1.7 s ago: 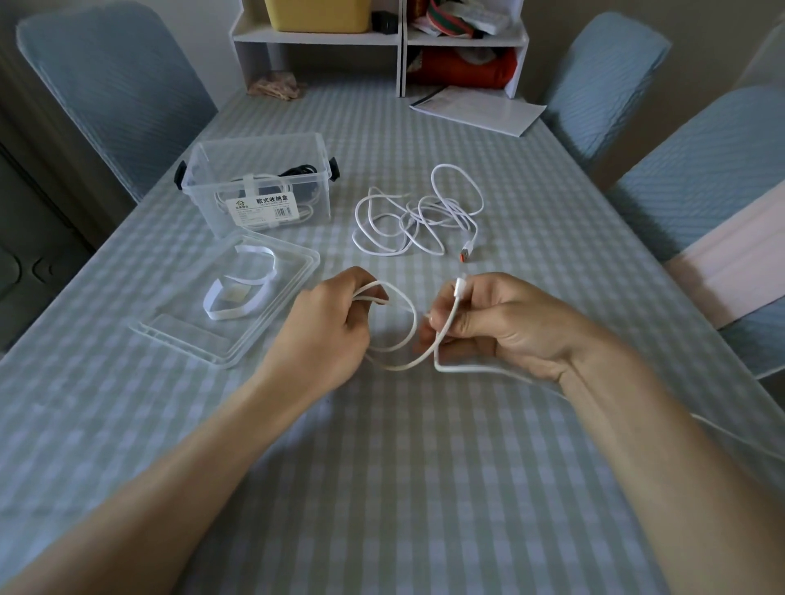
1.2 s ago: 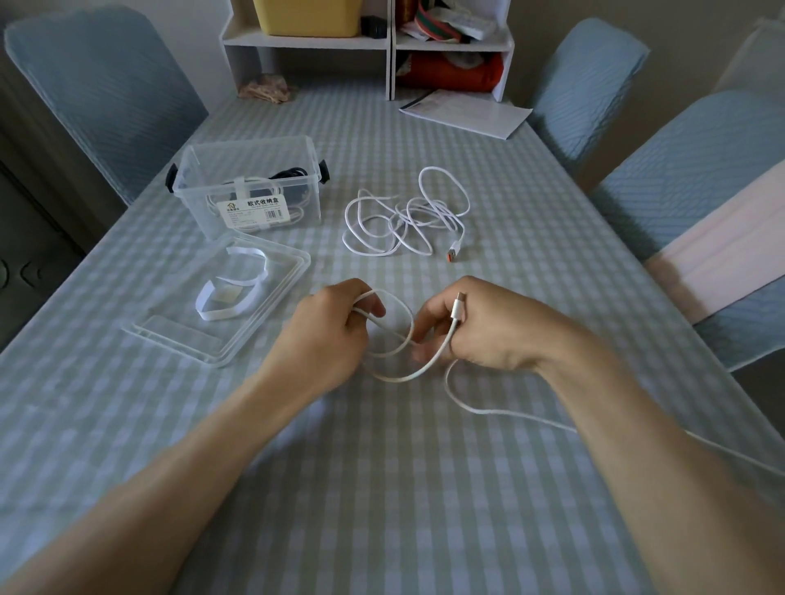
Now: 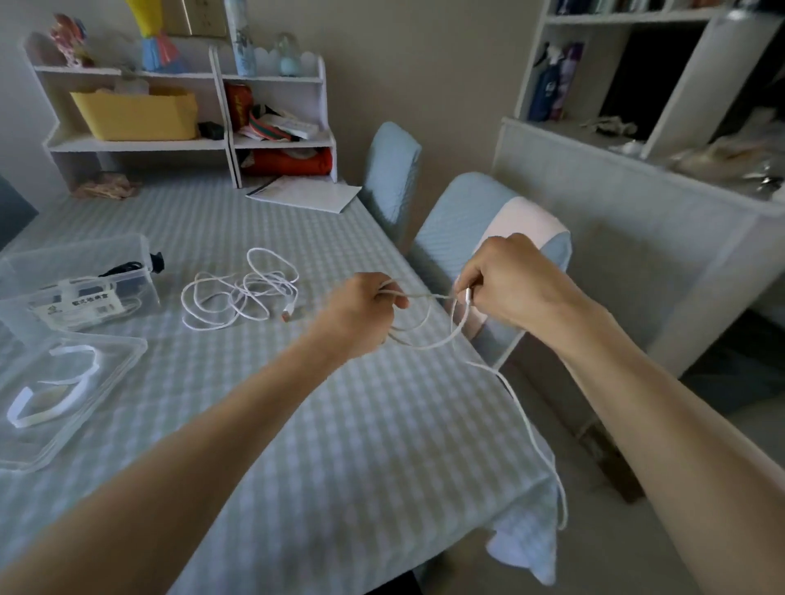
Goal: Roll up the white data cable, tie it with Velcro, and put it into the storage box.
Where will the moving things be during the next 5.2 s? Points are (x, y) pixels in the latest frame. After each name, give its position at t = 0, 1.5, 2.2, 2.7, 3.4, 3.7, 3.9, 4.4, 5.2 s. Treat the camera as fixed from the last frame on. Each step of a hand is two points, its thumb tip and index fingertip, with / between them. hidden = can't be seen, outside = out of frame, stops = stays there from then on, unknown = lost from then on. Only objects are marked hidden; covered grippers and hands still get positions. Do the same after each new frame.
white data cable: (427, 321) (259, 353) (225, 369) (213, 359) (231, 388) (221, 358) (232, 388) (223, 381) (228, 397)
left hand: (375, 294)/(402, 305) (205, 350)/(237, 355) (180, 361)/(200, 363) (192, 365)/(220, 366) (210, 392)/(190, 394) (210, 359)/(191, 382) (215, 369)/(197, 378) (214, 364)/(194, 378) (221, 361)/(209, 372)
right hand: (476, 288)/(450, 296) (303, 334)/(307, 344) (225, 352)/(238, 362) (225, 362)/(244, 381) (235, 369)/(245, 378) (232, 355)/(254, 373) (233, 361)/(241, 370) (228, 360)/(253, 372) (222, 373)/(251, 388)

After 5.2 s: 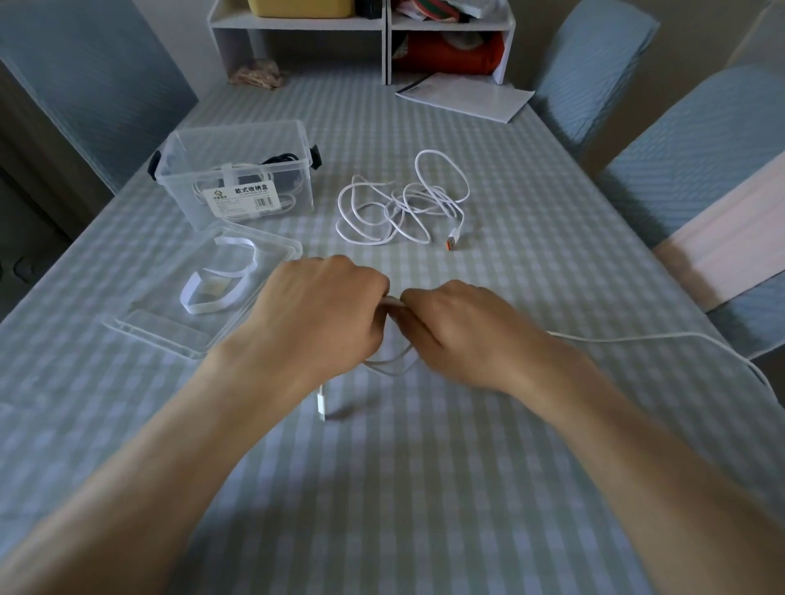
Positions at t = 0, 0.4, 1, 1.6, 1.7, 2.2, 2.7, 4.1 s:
white data cable: (392, 334) (386, 288) (381, 267) (404, 270) (404, 271) (386, 307) (402, 332) (400, 324)
left hand: (388, 288)/(371, 298) (335, 264)/(340, 290) (335, 252)/(355, 284) (393, 264)/(399, 304) (392, 272)/(399, 310) (357, 292)/(363, 297) (392, 303)/(353, 338) (401, 295)/(406, 338)
right hand: (389, 304)/(426, 331) (400, 277)/(412, 288) (395, 290)/(404, 308) (414, 282)/(406, 293) (419, 287)/(415, 303) (412, 295)/(398, 299) (430, 304)/(408, 293) (411, 294)/(405, 307)

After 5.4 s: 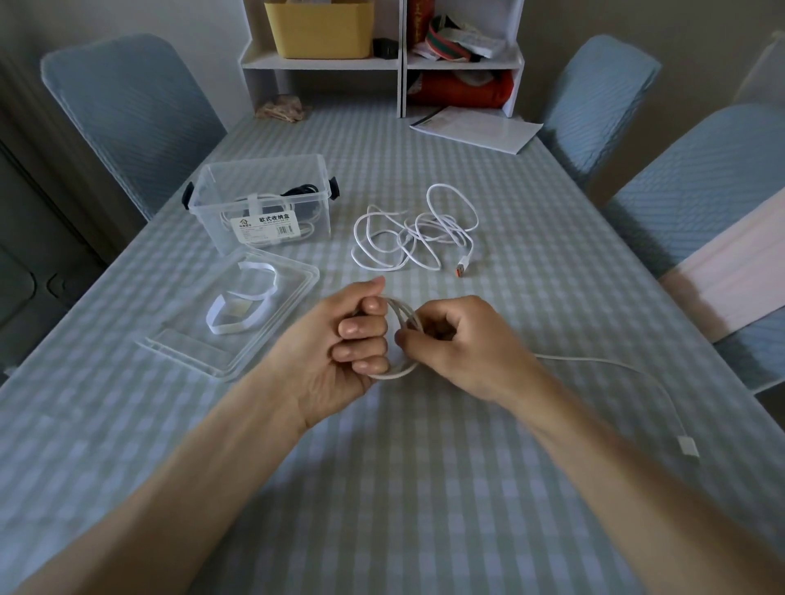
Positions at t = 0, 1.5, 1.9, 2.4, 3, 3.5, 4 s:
white data cable: (399, 334) (392, 338) (357, 307) (390, 323) (401, 331) (397, 344) (416, 390)
left hand: (389, 282)/(375, 307) (363, 283)/(340, 308) (312, 266)/(304, 290) (356, 277)/(344, 307) (382, 290)/(374, 320) (359, 265)/(386, 330) (413, 345)/(385, 367)
right hand: (397, 334)/(421, 355) (425, 313)/(431, 306) (377, 377)/(380, 354) (406, 316)/(404, 298) (446, 288)/(435, 294) (414, 315)/(395, 291) (416, 365)/(387, 312)

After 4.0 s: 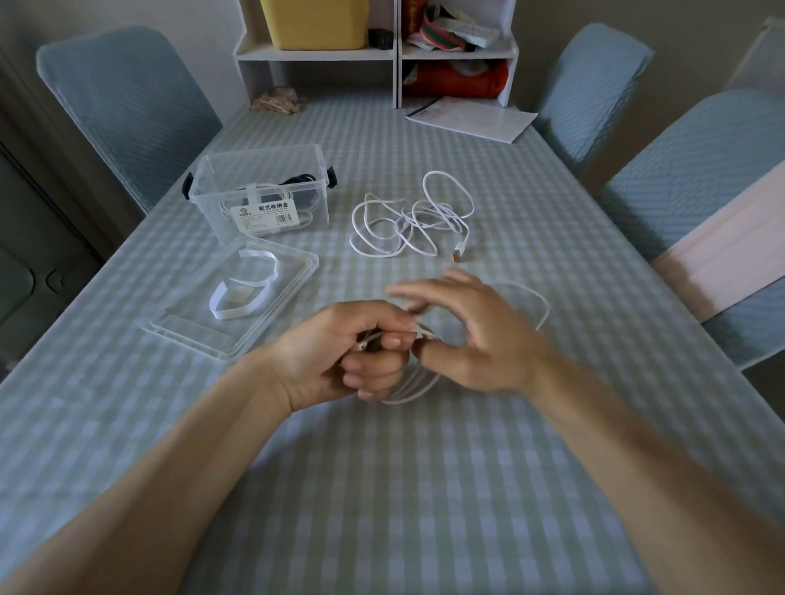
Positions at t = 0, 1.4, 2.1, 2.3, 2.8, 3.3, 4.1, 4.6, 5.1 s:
white data cable: (415, 366) (419, 336) (406, 343) (414, 348) (379, 301) (301, 298) (418, 323) (370, 296) (352, 308)
left hand: (411, 322)/(384, 343) (404, 290)/(368, 317) (399, 300)/(374, 323) (410, 306)/(389, 330) (348, 262)/(329, 280) (280, 245)/(294, 260) (415, 272)/(396, 324) (338, 259)/(341, 268) (347, 261)/(363, 276)
right hand: (414, 342)/(385, 293) (430, 272)/(479, 301) (403, 326)/(429, 340) (423, 319)/(451, 335) (409, 303)/(421, 335) (390, 340)/(393, 346) (442, 269)/(447, 282) (418, 301)/(402, 312) (385, 347)/(396, 356)

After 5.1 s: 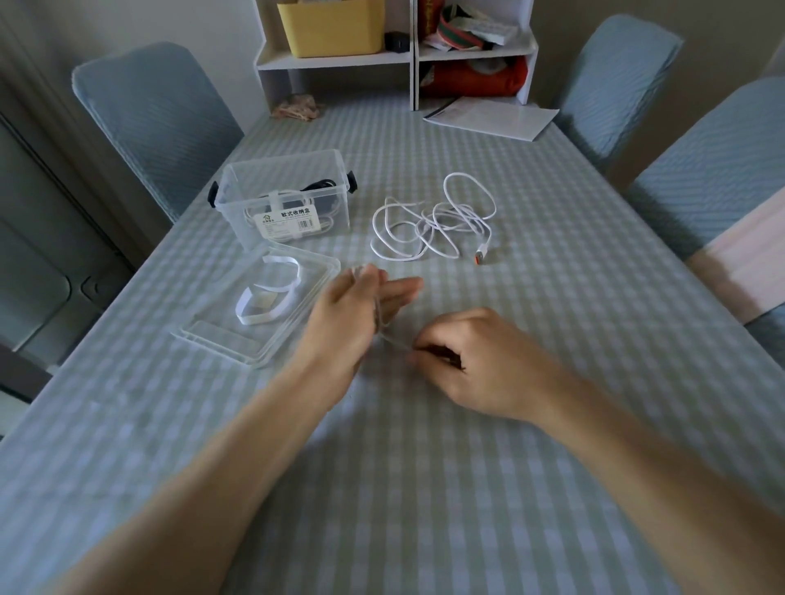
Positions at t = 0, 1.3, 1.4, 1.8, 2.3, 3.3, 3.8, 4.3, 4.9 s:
white data cable: (375, 313) (414, 315) (413, 314) (436, 335) (438, 337) (445, 328) (436, 313) (439, 328) (462, 272)
left hand: (369, 266)/(386, 281) (388, 289)/(394, 307) (392, 290)/(396, 309) (434, 320)/(413, 333) (434, 323)/(425, 336) (410, 322)/(396, 327) (411, 306)/(426, 322) (406, 311)/(429, 318) (392, 256)/(398, 262)
right hand: (410, 352)/(420, 361) (421, 318)/(421, 325) (419, 323)/(420, 332) (433, 321)/(442, 330) (453, 317)/(444, 329) (455, 321)/(446, 325) (454, 310)/(450, 306) (446, 308)/(442, 323) (483, 269)/(472, 277)

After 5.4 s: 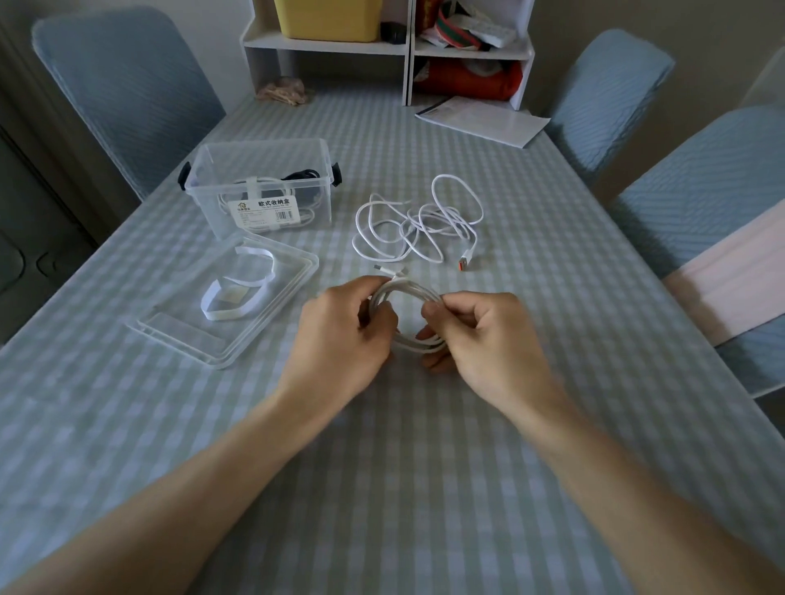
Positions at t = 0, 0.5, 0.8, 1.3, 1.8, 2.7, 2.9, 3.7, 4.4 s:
white data cable: (405, 314) (411, 325) (419, 341) (418, 347) (412, 342) (424, 344) (422, 336) (418, 332) (415, 353)
left hand: (382, 303)/(411, 293) (384, 313)/(393, 265) (385, 329)/(419, 294) (383, 339)/(423, 299) (380, 333)/(364, 332) (384, 339)/(382, 336) (400, 317)/(385, 327) (384, 326)/(380, 324) (364, 355)/(369, 342)
right hand: (428, 306)/(422, 333) (432, 319)/(450, 353) (430, 323)/(451, 354) (421, 324)/(420, 330) (414, 319)/(442, 356) (428, 319)/(455, 332) (430, 313)/(460, 335) (422, 319)/(447, 332) (455, 364)/(451, 355)

